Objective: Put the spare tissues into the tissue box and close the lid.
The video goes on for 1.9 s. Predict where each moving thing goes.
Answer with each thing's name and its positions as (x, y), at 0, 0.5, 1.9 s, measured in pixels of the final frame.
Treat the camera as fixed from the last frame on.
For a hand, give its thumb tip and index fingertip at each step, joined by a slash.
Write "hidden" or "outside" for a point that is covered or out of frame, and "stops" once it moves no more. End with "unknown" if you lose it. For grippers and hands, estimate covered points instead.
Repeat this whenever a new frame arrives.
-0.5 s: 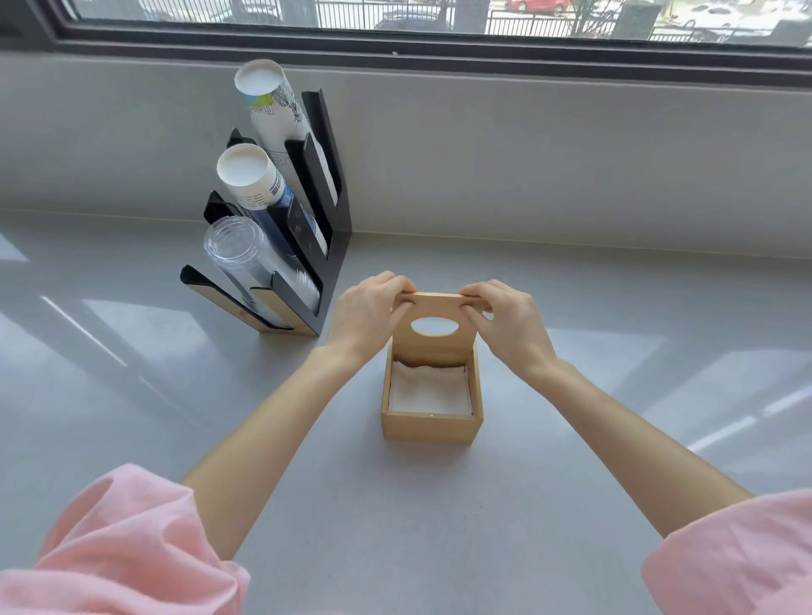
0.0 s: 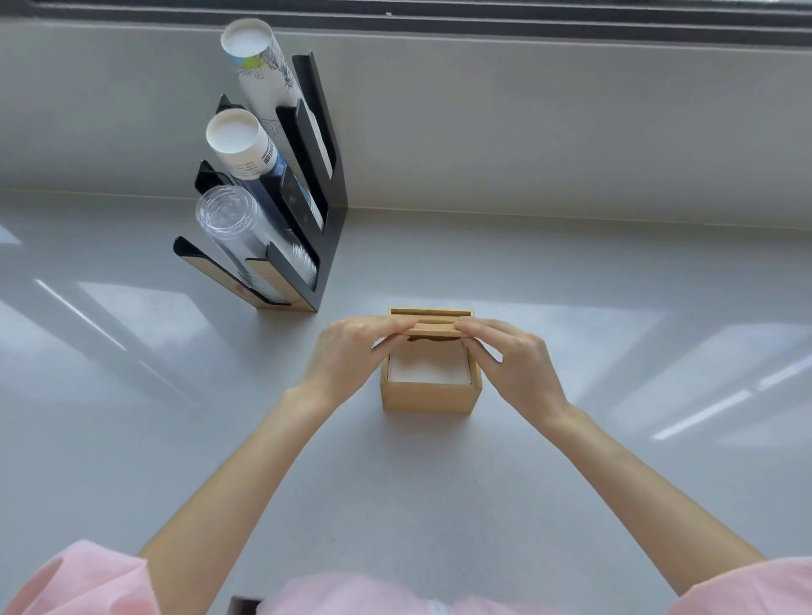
wooden tissue box lid with oval hole: (433, 327) (431, 346) (431, 347)
left hand: (405, 334)/(414, 323) (402, 374)/(409, 365) (403, 376)/(406, 353)
right hand: (465, 339)/(455, 327) (465, 380)/(450, 368) (457, 381)/(447, 354)

